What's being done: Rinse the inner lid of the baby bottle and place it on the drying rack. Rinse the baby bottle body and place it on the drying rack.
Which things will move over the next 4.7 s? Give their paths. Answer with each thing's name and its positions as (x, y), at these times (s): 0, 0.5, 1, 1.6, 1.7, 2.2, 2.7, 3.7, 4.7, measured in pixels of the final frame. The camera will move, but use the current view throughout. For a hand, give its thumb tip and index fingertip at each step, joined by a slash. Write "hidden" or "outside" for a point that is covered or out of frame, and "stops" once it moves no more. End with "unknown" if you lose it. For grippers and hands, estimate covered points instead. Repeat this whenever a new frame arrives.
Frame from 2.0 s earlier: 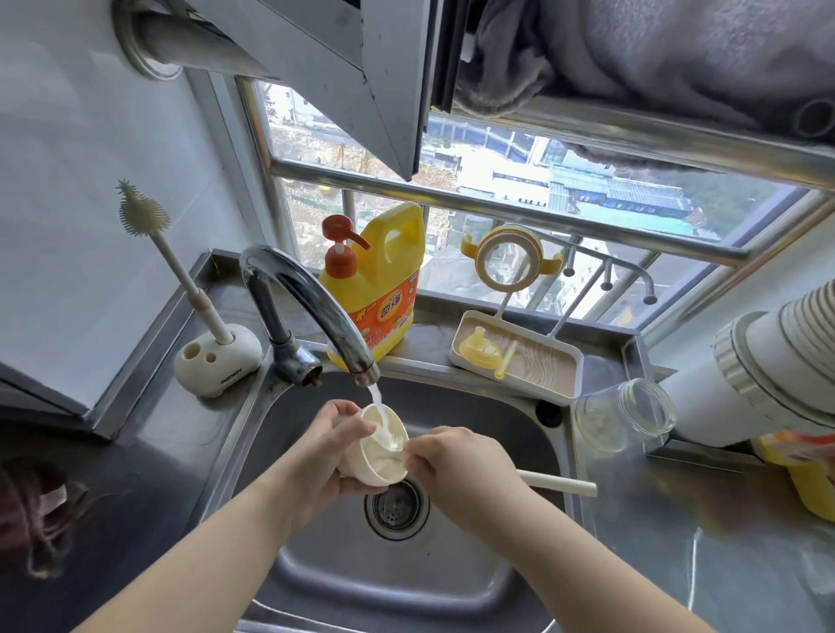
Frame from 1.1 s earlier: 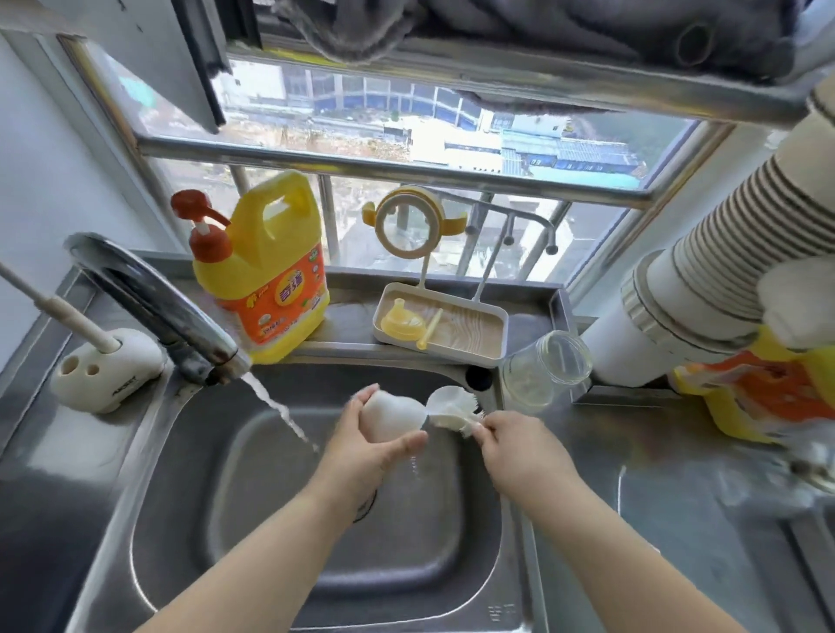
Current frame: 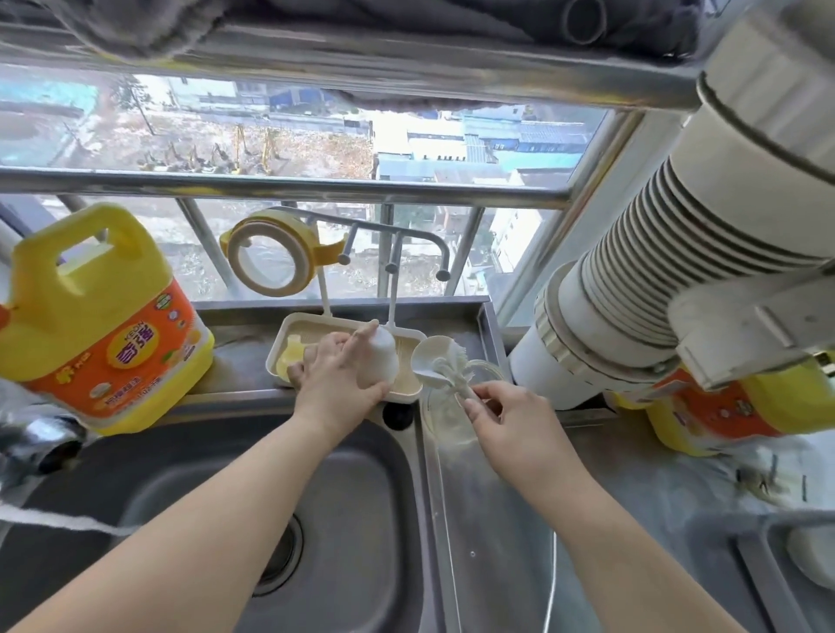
clear baby bottle body: (451, 410) (451, 410) (422, 476) (136, 578) (121, 586) (142, 552) (122, 570) (128, 580) (118, 583)
white sponge-head bottle brush: (475, 398) (530, 421) (527, 471) (210, 545) (194, 545) (220, 522) (219, 517) (228, 518) (225, 538)
left hand: (388, 375)/(374, 313) (458, 420)/(459, 375) (426, 461)/(405, 475) (87, 551)/(85, 573) (61, 564)/(77, 569) (83, 562)/(95, 566) (74, 567)/(91, 567) (81, 564)/(113, 558) (54, 556)/(98, 559)
right hand: (466, 393)/(460, 397) (535, 431)/(525, 429) (527, 477)/(518, 467) (190, 549)/(194, 544) (159, 550)/(167, 544) (154, 504)/(169, 502) (157, 505)/(171, 513) (159, 511)/(174, 518) (161, 535)/(176, 546)

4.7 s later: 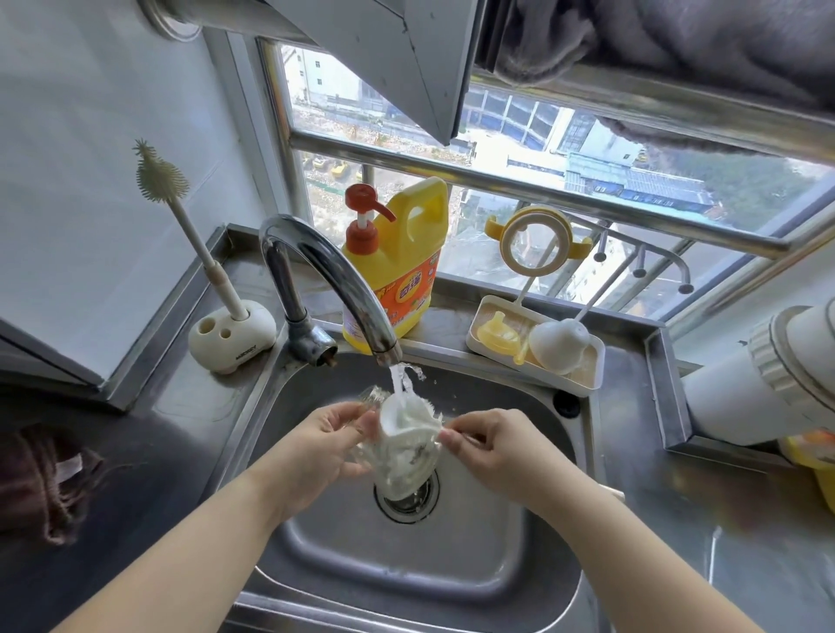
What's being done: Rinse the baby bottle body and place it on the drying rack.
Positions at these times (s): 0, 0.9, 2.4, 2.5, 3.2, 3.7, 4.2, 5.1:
clear baby bottle body: (401, 453) (404, 445) (385, 400) (387, 412) (400, 435) (386, 426) (398, 440) (376, 439)
white sponge-head bottle brush: (483, 445) (496, 441) (488, 440) (502, 442) (505, 434) (491, 438) (497, 430) (502, 430)
left hand: (382, 416)/(392, 430) (376, 419)/(386, 432) (374, 435)/(386, 434) (373, 444)/(382, 437) (393, 421)/(389, 437) (379, 426)/(383, 428) (381, 423)/(392, 432) (349, 384)/(364, 404)
right hand: (440, 427)/(438, 441) (450, 409)/(448, 421) (434, 415)/(435, 424) (450, 417)/(454, 428) (450, 408)/(451, 420) (439, 414)/(436, 422) (449, 403)/(446, 415) (467, 416)/(459, 418)

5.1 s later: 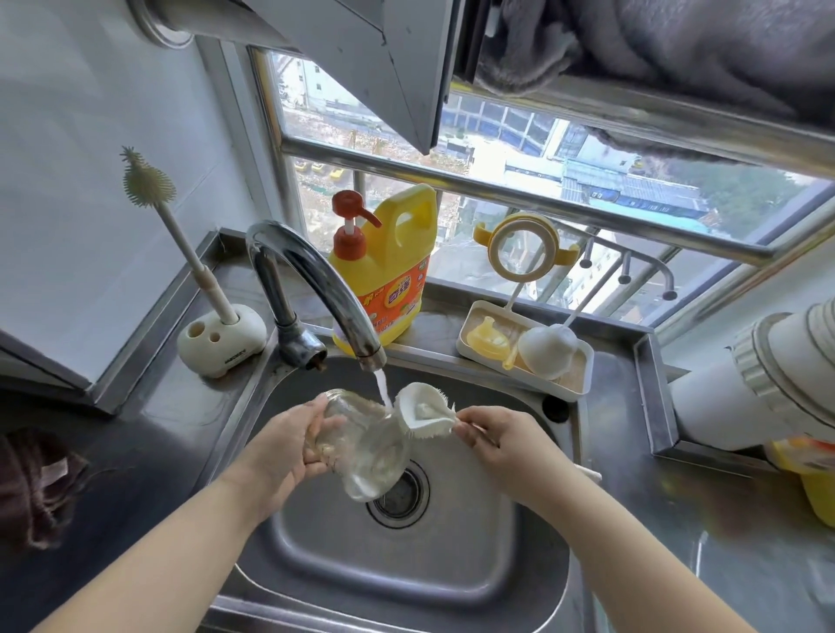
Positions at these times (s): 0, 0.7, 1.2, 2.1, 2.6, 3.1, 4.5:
clear baby bottle body: (363, 444) (350, 445) (351, 437) (370, 414) (354, 438) (357, 453) (357, 433)
white sponge-head bottle brush: (488, 435) (485, 445) (466, 445) (470, 426) (504, 447) (502, 424) (469, 414)
left hand: (337, 389)/(352, 409) (341, 393)/(339, 401) (339, 377)/(340, 386) (351, 366)/(358, 378) (377, 430)/(327, 366) (388, 479)/(364, 394) (353, 423)/(359, 395)
right hand: (454, 421)/(446, 423) (444, 434)/(439, 435) (419, 445)/(411, 437) (432, 429)/(423, 422) (460, 436)/(452, 436) (444, 411)/(446, 413) (431, 402)/(441, 404)

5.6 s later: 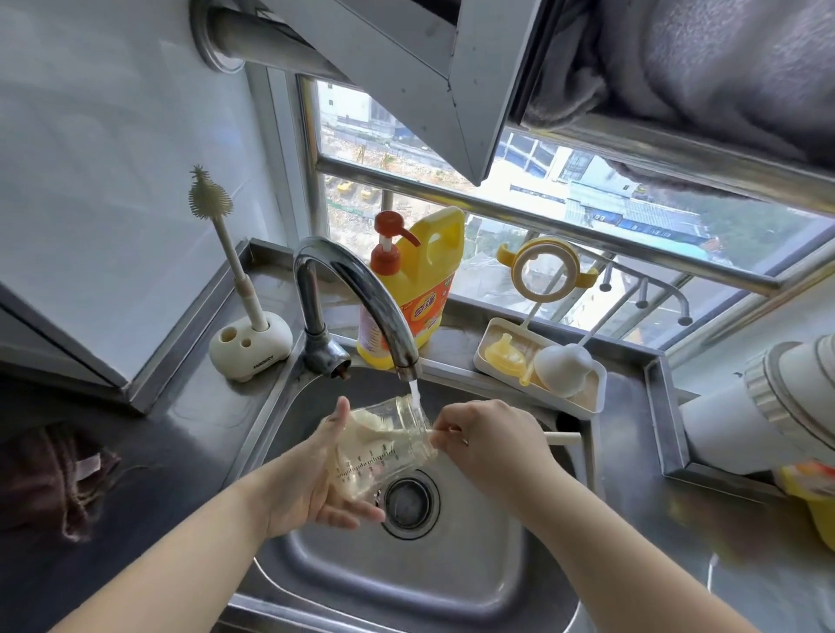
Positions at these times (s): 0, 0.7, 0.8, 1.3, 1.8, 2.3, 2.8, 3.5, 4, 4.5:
white sponge-head bottle brush: (463, 437) (466, 431) (476, 429) (470, 444) (463, 454) (483, 437) (494, 438) (476, 439) (490, 438) (451, 455)
left hand: (358, 400)/(390, 433) (368, 457)/(371, 421) (362, 457)/(362, 416) (377, 492)/(376, 424) (362, 420)/(373, 420) (354, 448)/(369, 420) (367, 448)/(378, 423) (374, 466)/(375, 430) (359, 501)/(365, 430) (361, 437)/(379, 442)
right hand: (427, 417)/(431, 420) (436, 416)/(436, 418) (454, 415)/(449, 420) (448, 430)/(448, 436) (439, 443)/(437, 444) (460, 416)/(456, 423) (475, 418)/(469, 424) (452, 421)/(447, 422) (470, 420)/(463, 426) (428, 435)/(425, 434)

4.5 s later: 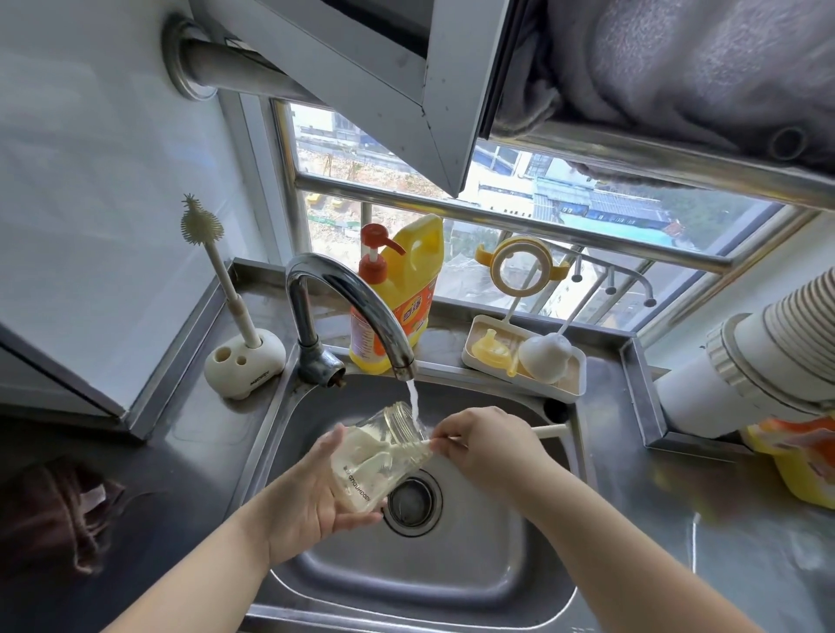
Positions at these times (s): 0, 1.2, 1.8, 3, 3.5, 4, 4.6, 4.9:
clear baby bottle body: (377, 456) (374, 445) (379, 457) (382, 457) (371, 452) (419, 439) (377, 449) (372, 459)
white sponge-head bottle brush: (450, 446) (468, 423) (451, 443) (462, 442) (524, 465) (563, 479) (527, 467) (483, 451)
left hand: (365, 438)/(381, 443) (360, 440)/(375, 427) (371, 484)/(375, 436) (377, 451)/(370, 437) (396, 471)/(351, 400) (438, 459)/(405, 384) (389, 470)/(357, 413) (381, 507)/(351, 438)
right hand: (428, 430)/(424, 429) (449, 406)/(444, 412) (429, 428)/(426, 429) (439, 429)/(440, 432) (501, 447)/(500, 456) (544, 458)/(539, 469) (506, 449)/(504, 457) (459, 437)/(460, 443)

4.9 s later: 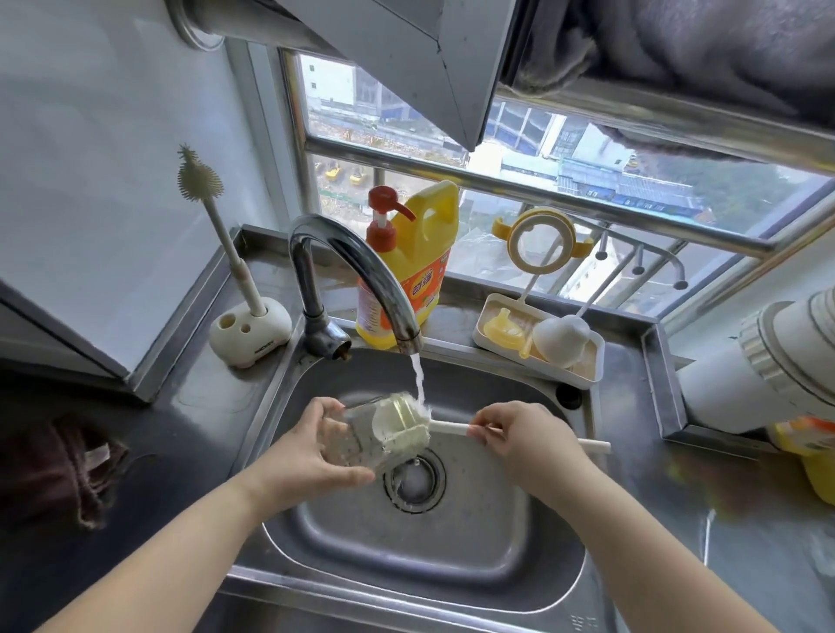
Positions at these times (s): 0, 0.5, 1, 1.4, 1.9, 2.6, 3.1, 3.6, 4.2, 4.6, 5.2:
clear baby bottle body: (373, 435) (394, 431) (389, 427) (399, 417) (399, 414) (402, 414) (400, 423) (402, 412) (399, 422) (393, 415) (398, 408)
white sponge-head bottle brush: (489, 433) (474, 403) (487, 392) (471, 409) (495, 404) (478, 415) (506, 401) (479, 411) (475, 417) (484, 417) (478, 414)
left hand: (380, 483)/(353, 412) (394, 483)/(381, 406) (389, 475)/(370, 395) (406, 460)/(381, 390) (407, 456)/(387, 376) (427, 445)/(381, 371) (407, 467)/(385, 388) (412, 453)/(386, 365) (411, 462)/(395, 378) (399, 453)/(384, 367) (414, 447)/(384, 360)
right hand: (465, 417)/(465, 424) (449, 428)/(461, 421) (456, 374)/(458, 377) (439, 398)/(442, 401) (462, 386)/(466, 390) (438, 393)/(441, 398) (474, 384)/(475, 388) (446, 398)/(448, 402) (438, 403)/(440, 407) (455, 399)/(457, 403) (436, 390)/(437, 400)

